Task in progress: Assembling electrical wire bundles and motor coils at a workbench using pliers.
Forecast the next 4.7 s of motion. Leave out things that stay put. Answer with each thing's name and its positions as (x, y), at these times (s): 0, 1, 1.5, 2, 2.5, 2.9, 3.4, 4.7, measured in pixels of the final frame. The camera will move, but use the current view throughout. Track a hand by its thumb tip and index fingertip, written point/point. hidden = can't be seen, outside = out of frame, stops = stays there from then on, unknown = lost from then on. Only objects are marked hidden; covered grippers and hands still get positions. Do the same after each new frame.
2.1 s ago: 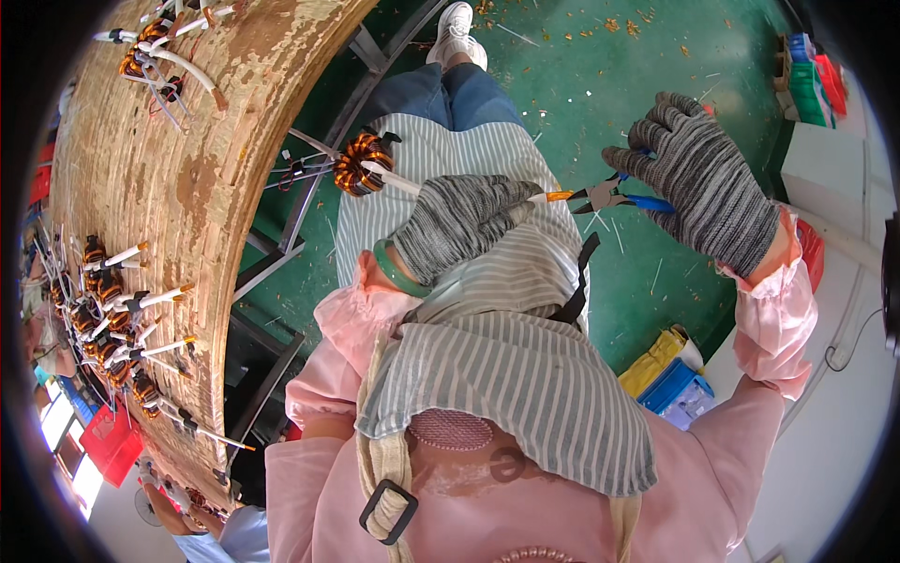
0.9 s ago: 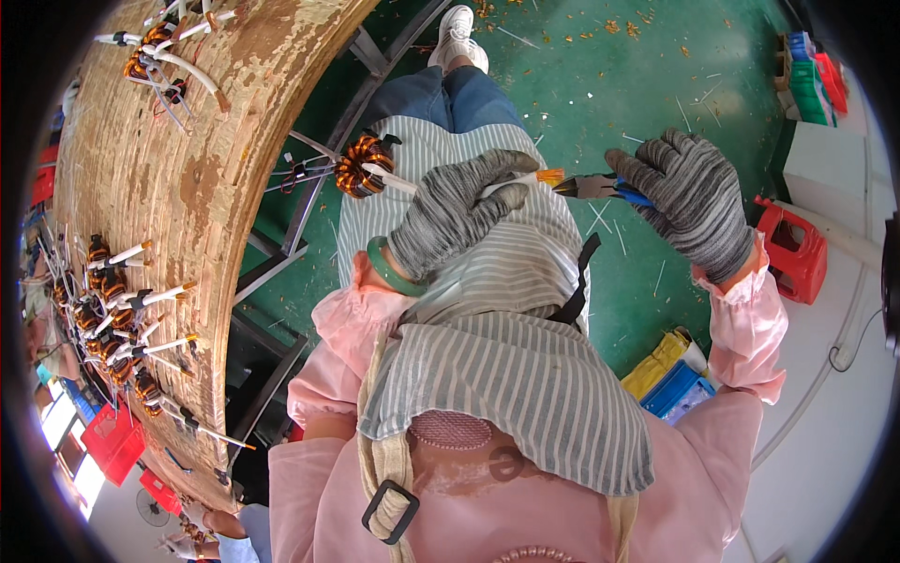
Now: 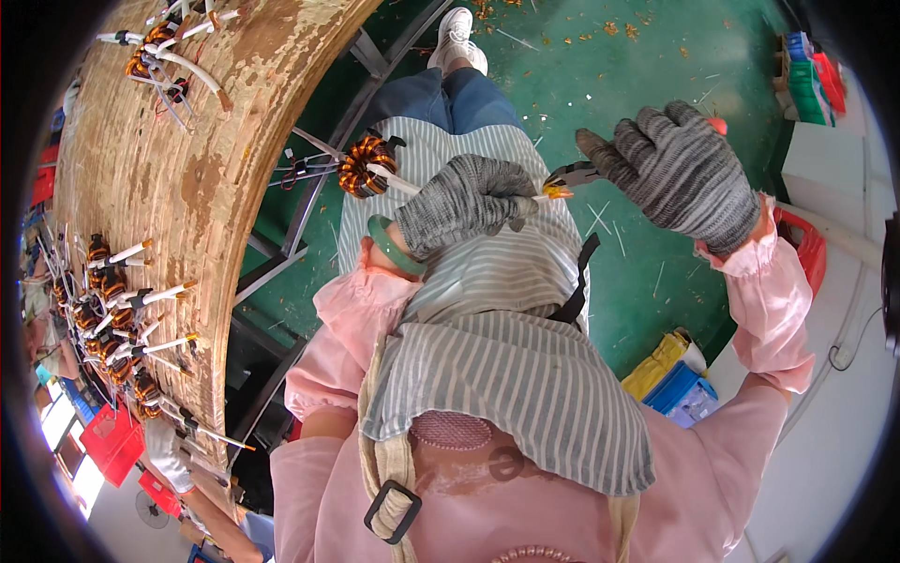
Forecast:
blue-handled cutting pliers: (598, 169) (608, 191) (596, 192) (581, 188) (584, 192) (591, 200) (601, 189) (611, 192)
left hand: (533, 212)/(533, 208) (539, 175)/(539, 151) (532, 166)/(534, 150) (524, 180)/(522, 165) (532, 181)/(531, 165) (530, 185)/(528, 168) (536, 177)/(529, 159) (545, 179)/(531, 168)
right hand: (627, 171)/(580, 134) (610, 202)/(615, 155) (598, 207)/(617, 155) (584, 207)/(600, 157) (589, 205)/(592, 177) (579, 207)/(586, 186) (589, 194)/(602, 164) (621, 205)/(619, 165)

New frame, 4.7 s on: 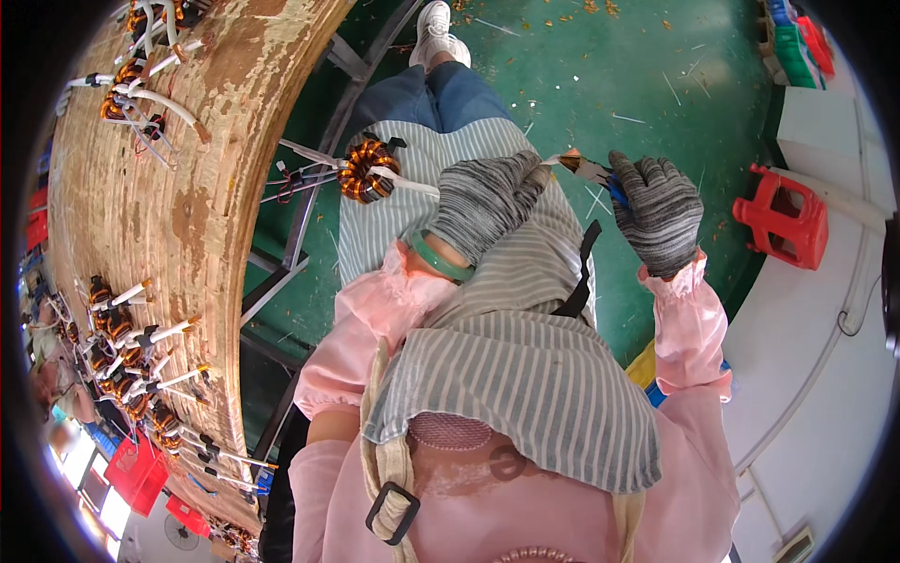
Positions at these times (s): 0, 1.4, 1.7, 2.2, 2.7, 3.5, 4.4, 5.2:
blue-handled cutting pliers: (609, 180) (574, 154) (584, 159) (690, 145) (559, 156) (559, 152) (604, 212) (567, 246)
left hand: (541, 173)/(525, 162) (519, 150)/(517, 131) (529, 156)/(526, 136) (526, 160)/(525, 143) (511, 143)/(519, 137) (520, 142)/(528, 143) (526, 192)/(532, 170) (479, 259)/(511, 235)
right hand: (620, 192)/(615, 153) (574, 169)/(591, 117) (586, 164)/(590, 138) (659, 131)/(643, 122) (552, 168)/(575, 125) (555, 154)/(564, 139) (585, 220)/(577, 190) (569, 254)/(547, 217)

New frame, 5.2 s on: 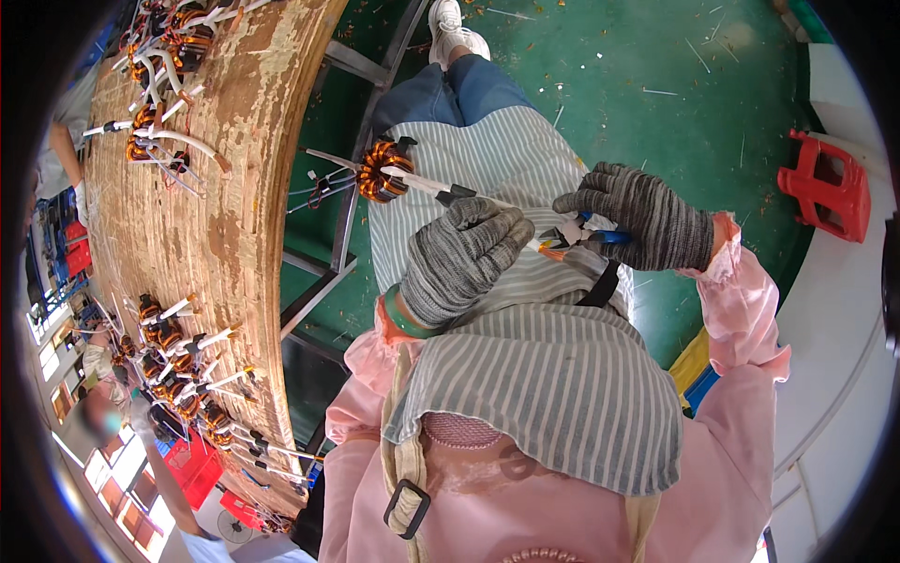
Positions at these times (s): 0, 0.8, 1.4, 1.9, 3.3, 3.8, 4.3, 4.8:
copper toroidal coil with white sleeved leads: (385, 172) (382, 173) (384, 171) (381, 170) (379, 171) (375, 167) (363, 168) (377, 169)
blue-handled cutting pliers: (591, 232) (586, 225) (635, 164) (548, 92) (568, 92) (597, 99) (568, 128) (594, 87)
left hand: (499, 252)/(527, 225) (501, 247)/(525, 218) (493, 122)/(502, 130) (487, 127)/(486, 126) (480, 120)/(489, 108) (479, 120)/(495, 122) (480, 199)/(508, 171) (519, 136)/(523, 113)
right hand: (595, 240)/(567, 203) (584, 224)/(564, 194) (610, 167)/(601, 147) (514, 94)/(506, 97) (569, 97)/(572, 58) (551, 113)/(549, 89) (521, 158)/(509, 141) (560, 88)/(551, 91)

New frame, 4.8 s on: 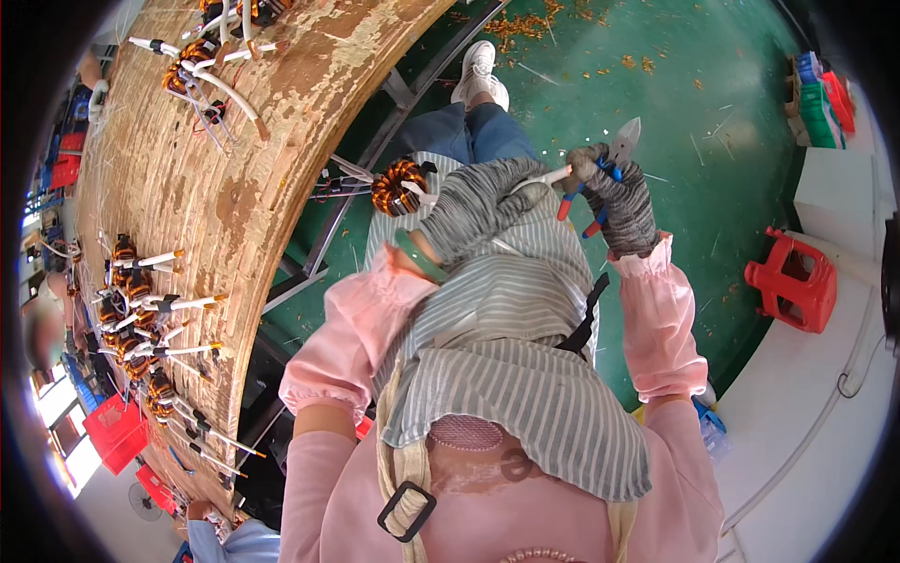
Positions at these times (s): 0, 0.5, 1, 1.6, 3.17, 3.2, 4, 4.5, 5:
blue-handled cutting pliers: (609, 167) (603, 174) (607, 168) (593, 204) (615, 194) (615, 194) (641, 203) (628, 199) (625, 205)
left hand: (535, 194)/(543, 174) (526, 174)/(529, 156) (526, 180)/(529, 163) (545, 197)/(542, 175) (525, 192)/(534, 176) (526, 194)/(534, 177) (544, 207)/(547, 187) (540, 212)/(544, 197) (541, 217)/(545, 202)
right hand: (581, 161)/(571, 162) (599, 173)/(609, 156) (609, 170)/(611, 143) (586, 209)/(601, 211) (659, 215)/(635, 159) (661, 214)/(635, 158) (683, 234)/(658, 176) (676, 218)/(647, 159) (671, 222)/(641, 167)

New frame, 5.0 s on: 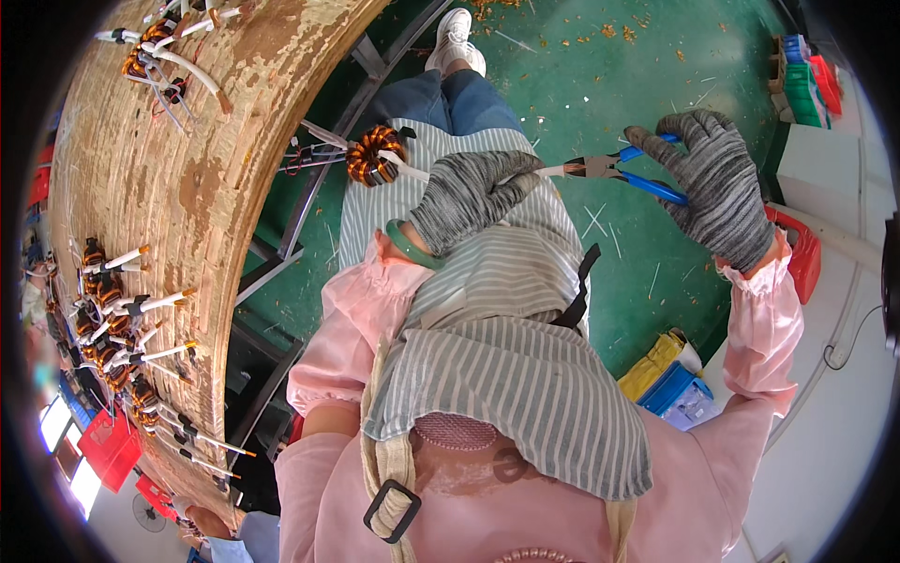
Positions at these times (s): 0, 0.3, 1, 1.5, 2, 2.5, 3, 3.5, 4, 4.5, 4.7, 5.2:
blue-handled cutting pliers: (620, 167) (618, 167) (613, 178) (615, 208) (605, 205) (624, 191) (609, 181) (604, 180) (605, 194) (603, 193) (612, 204) (621, 200)
left hand: (530, 181)/(533, 166) (529, 182)/(533, 168) (528, 191)/(535, 176) (518, 212)/(526, 191) (510, 216)/(526, 196) (511, 211)/(521, 194) (503, 195)/(520, 180) (509, 192)/(528, 179) (520, 206)/(531, 187) (521, 207)/(530, 183) (543, 218)/(546, 188) (534, 215)/(537, 197)
right hand: (668, 186)/(638, 128) (665, 182)/(635, 128) (665, 188)/(628, 136) (635, 237)/(614, 199) (648, 217)/(625, 167) (660, 203)/(644, 147) (657, 186)/(633, 136) (656, 186)/(625, 133) (655, 213)/(628, 145) (653, 201)/(628, 149) (647, 232)/(630, 171) (656, 218)/(632, 160)

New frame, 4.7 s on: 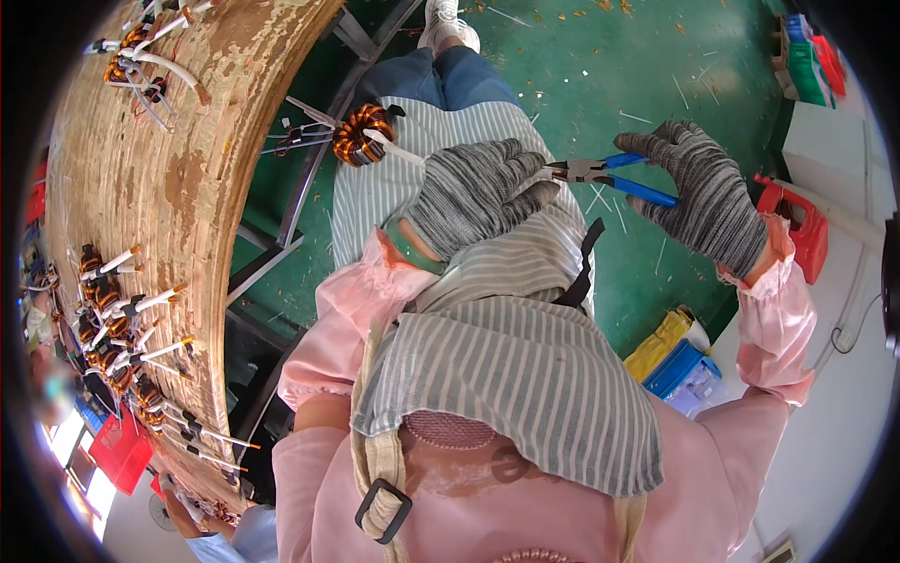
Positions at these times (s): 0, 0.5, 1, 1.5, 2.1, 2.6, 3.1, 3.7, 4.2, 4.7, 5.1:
blue-handled cutting pliers: (606, 172) (616, 167) (601, 173) (596, 173) (599, 177) (599, 183) (596, 185) (583, 178) (673, 95) (559, 100) (542, 98)
left hand: (535, 190)/(536, 159) (525, 188)/(527, 169) (519, 199)/(528, 179) (512, 199)/(520, 174) (513, 194)/(529, 172) (486, 207)/(521, 183) (495, 207)/(521, 180) (506, 204)/(513, 176) (507, 161)/(515, 141) (478, 96)/(482, 96) (469, 87)/(476, 88)
right hand: (645, 199)/(623, 136) (655, 185)/(625, 125) (659, 195)/(635, 120) (649, 192)/(635, 132) (647, 191)/(639, 136) (627, 150)/(611, 92) (618, 154)/(583, 85) (635, 180)/(596, 131) (711, 120)/(708, 73) (579, 128)/(597, 69) (562, 127)/(572, 68)

